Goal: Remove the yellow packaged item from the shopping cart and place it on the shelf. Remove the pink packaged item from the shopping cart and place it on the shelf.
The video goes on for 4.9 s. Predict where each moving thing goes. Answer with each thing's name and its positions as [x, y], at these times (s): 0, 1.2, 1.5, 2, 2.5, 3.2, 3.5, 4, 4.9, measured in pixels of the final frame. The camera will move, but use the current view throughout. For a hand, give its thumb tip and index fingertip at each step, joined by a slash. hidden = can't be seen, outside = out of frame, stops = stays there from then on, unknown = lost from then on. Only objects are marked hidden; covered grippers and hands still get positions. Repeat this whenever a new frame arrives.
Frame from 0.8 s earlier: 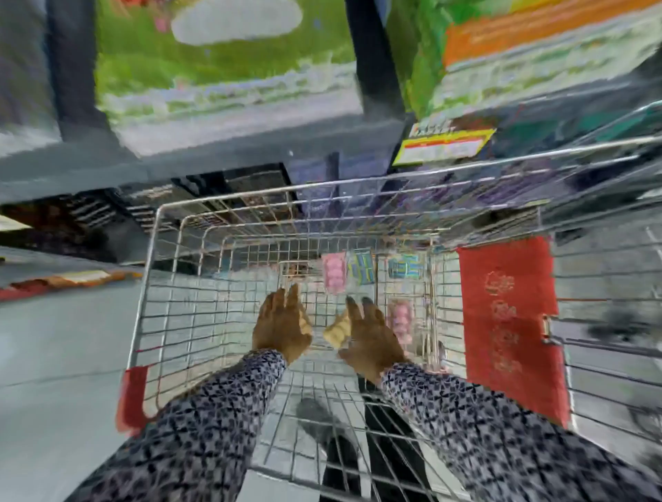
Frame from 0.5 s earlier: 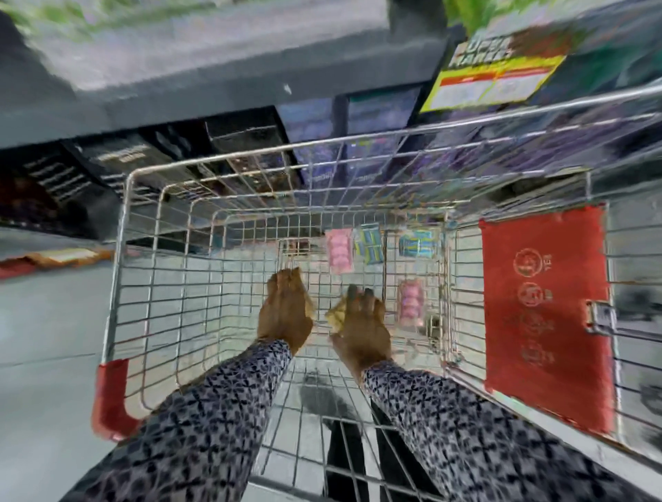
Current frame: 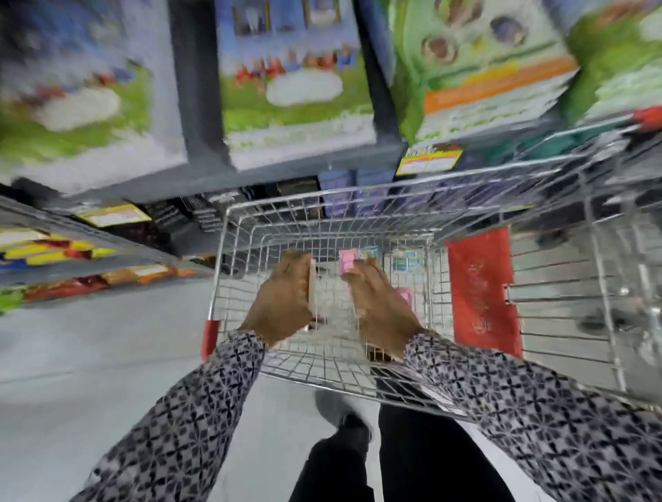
pink eraser pack: [349, 261] [349, 261] [349, 261] [349, 261] [349, 261] [349, 261] [355, 254] [358, 271] hidden

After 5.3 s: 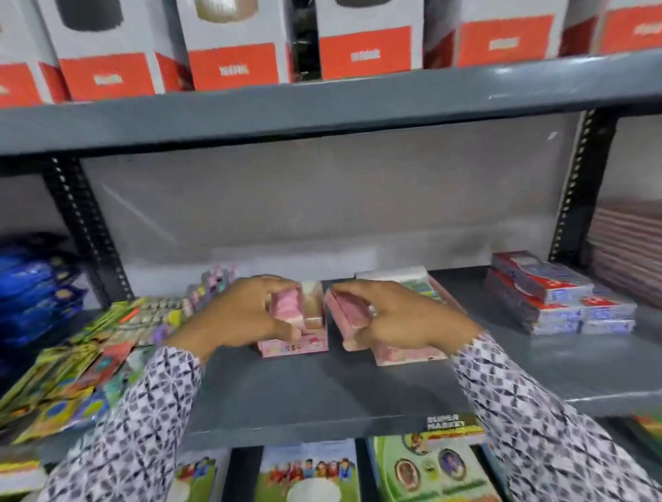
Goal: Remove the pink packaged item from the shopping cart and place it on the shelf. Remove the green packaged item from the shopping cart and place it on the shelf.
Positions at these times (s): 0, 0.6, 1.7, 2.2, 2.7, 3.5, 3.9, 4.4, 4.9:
pink eraser pack: [349, 313] [306, 304] hidden hidden hidden [308, 299] stops
green eraser pack: outside outside outside outside outside [383, 342] [398, 321] [403, 324] [396, 315]
green eraser pack: outside outside outside outside outside [451, 344] [431, 322] [426, 325] [420, 316]
left hand: [294, 338]/[298, 288] [278, 322]/[284, 302] outside outside outside [391, 365]/[387, 306] [410, 329]/[403, 311] [400, 324]/[398, 320] [405, 330]/[387, 296]
right hand: [348, 347]/[330, 290] [310, 317]/[303, 306] outside outside outside [472, 380]/[455, 332] [455, 339]/[437, 335] [463, 351]/[427, 339] [428, 317]/[417, 302]

